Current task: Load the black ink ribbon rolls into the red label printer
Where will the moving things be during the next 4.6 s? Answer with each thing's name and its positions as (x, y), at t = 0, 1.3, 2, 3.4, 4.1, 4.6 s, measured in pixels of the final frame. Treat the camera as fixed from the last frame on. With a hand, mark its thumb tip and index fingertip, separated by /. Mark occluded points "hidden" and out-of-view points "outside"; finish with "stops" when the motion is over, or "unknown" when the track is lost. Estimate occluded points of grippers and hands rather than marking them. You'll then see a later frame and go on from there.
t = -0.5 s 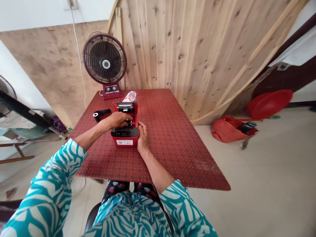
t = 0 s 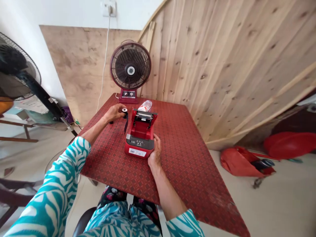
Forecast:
black ink ribbon roll: (111, 122) (110, 117) (143, 130) (141, 130) (144, 128) (143, 126)
left hand: (122, 114)/(125, 110) (108, 117)/(106, 113) (138, 128)/(137, 124) (136, 132)/(137, 129) (137, 131)/(140, 126) (135, 125)/(138, 118)

